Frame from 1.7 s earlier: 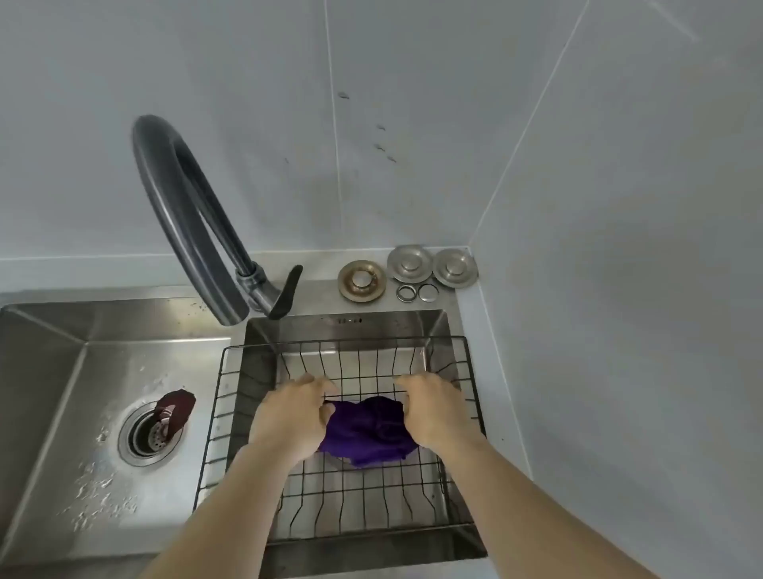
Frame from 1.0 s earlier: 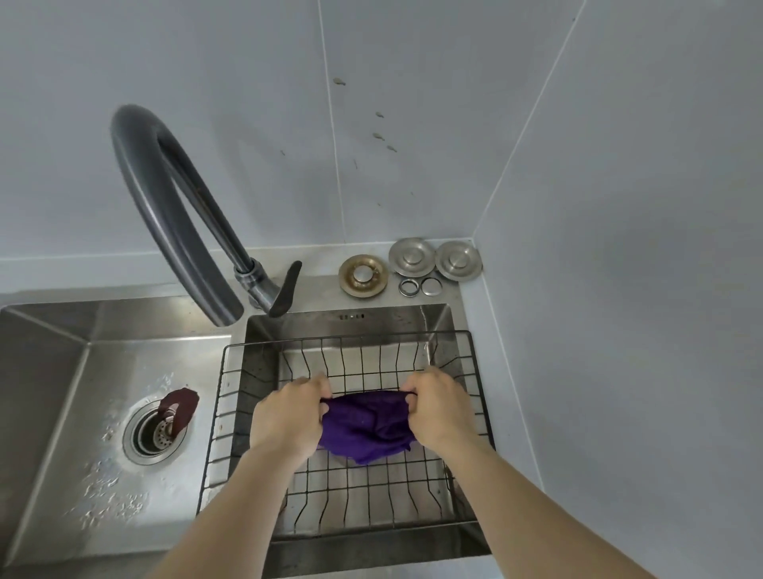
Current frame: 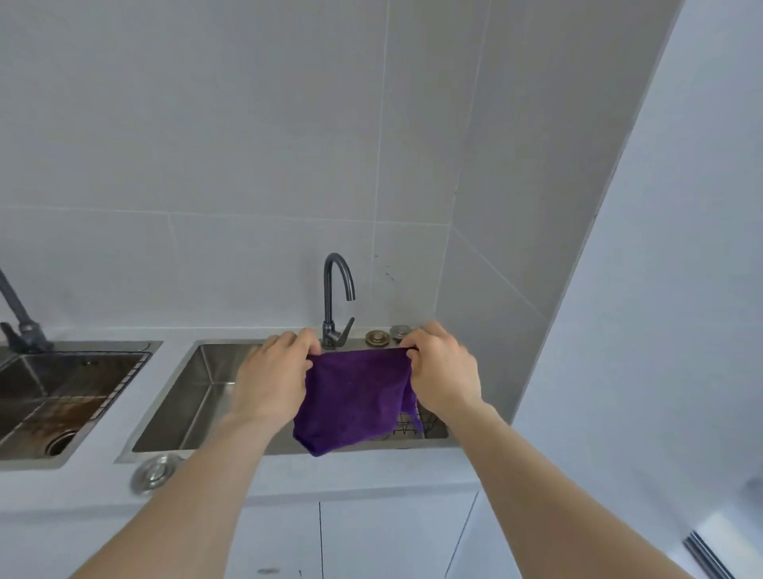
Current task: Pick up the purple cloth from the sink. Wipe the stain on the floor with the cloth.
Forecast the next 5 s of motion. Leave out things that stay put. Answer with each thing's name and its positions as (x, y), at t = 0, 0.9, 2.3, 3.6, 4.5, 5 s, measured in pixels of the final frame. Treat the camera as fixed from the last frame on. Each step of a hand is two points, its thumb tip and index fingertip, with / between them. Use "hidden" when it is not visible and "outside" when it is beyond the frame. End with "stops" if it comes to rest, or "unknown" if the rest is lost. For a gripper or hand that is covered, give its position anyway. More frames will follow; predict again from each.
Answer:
purple cloth: (355, 396) (504, 567) outside outside outside outside
left hand: (306, 356)/(313, 351) (421, 508)/(434, 502) outside outside outside outside
right hand: (420, 352)/(403, 342) (595, 487)/(569, 480) outside outside outside outside

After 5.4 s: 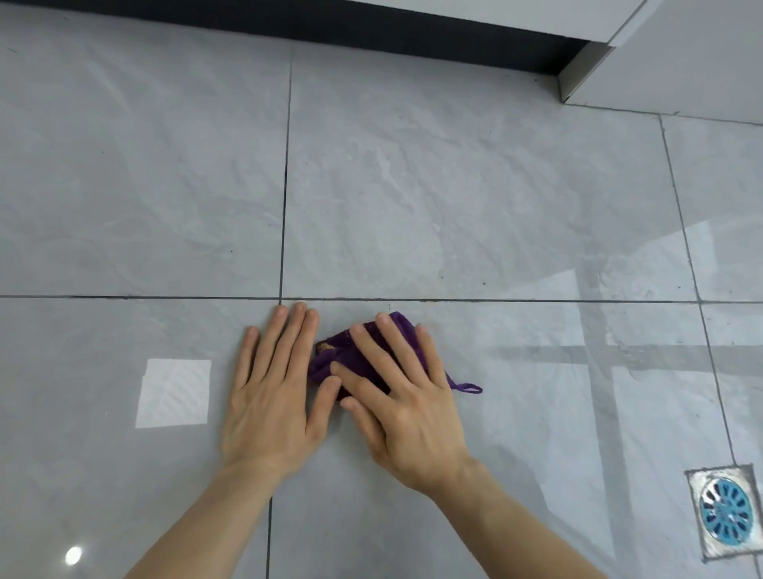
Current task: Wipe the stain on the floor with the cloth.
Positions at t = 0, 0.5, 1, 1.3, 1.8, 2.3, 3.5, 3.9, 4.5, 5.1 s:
purple cloth: (376, 356) (374, 319) (454, 275) (444, 356) (423, 437) (391, 430) (411, 430) (410, 428) (431, 292) (420, 429)
left hand: (332, 371)/(308, 314) (328, 370)/(303, 314) (330, 370)/(305, 315) (332, 371)/(306, 315) (337, 373)/(311, 316) (318, 374)/(289, 318) (333, 371)/(305, 313) stops
right hand: (348, 390)/(342, 363) (353, 339)/(337, 303) (436, 288)/(433, 252) (424, 380)/(419, 338) (428, 467)/(435, 396) (397, 437)/(390, 400) (389, 445)/(386, 393) (383, 440)/(373, 394) (417, 302)/(416, 257) (401, 444)/(389, 399)

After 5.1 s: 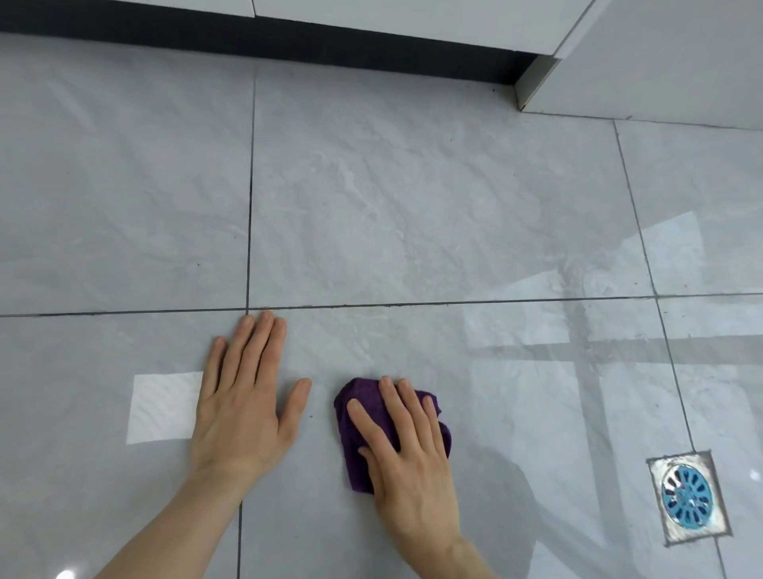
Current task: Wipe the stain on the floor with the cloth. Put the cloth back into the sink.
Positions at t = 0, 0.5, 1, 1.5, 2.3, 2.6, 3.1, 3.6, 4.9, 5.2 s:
purple cloth: (386, 430) (388, 415) (373, 420) (366, 442) (440, 382) (394, 451) (391, 485) outside hidden hidden
left hand: (299, 379)/(271, 322) (298, 379)/(271, 322) (299, 377)/(272, 322) (286, 376)/(272, 324) (295, 376)/(274, 322) (381, 466)/(384, 378) (352, 562)/(376, 493) outside/(401, 543) unknown
right hand: (368, 445)/(355, 402) (402, 361)/(400, 362) (325, 434)/(357, 373) (327, 459)/(328, 405) (400, 385)/(419, 335) (362, 485)/(390, 392) (412, 529)/(392, 484) outside/(420, 548) unknown

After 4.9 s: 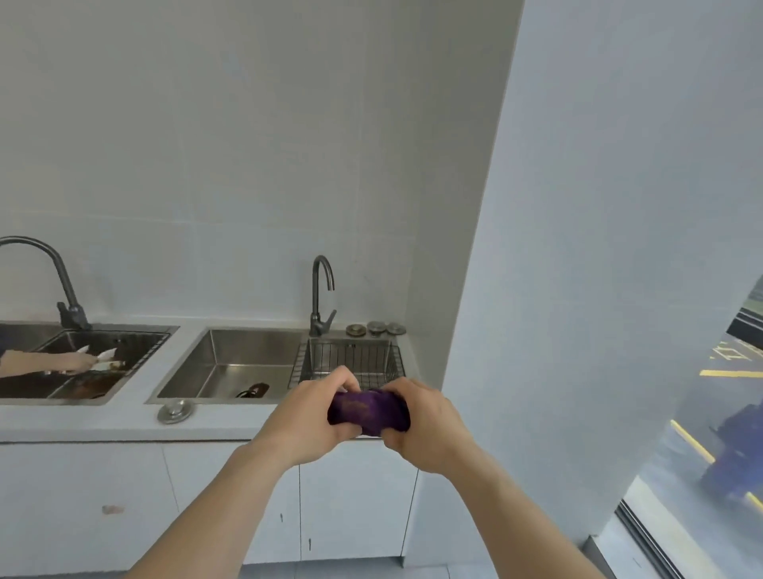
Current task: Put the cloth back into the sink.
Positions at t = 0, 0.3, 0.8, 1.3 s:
purple cloth: (370, 411) (330, 336) (320, 326) (338, 335)
left hand: (359, 431)/(356, 401) (323, 350)/(320, 325) (311, 332)/(308, 315) (332, 338)/(330, 326)
right hand: (385, 433)/(379, 394) (345, 351)/(352, 327) (332, 336)/(334, 321) (347, 340)/(348, 333)

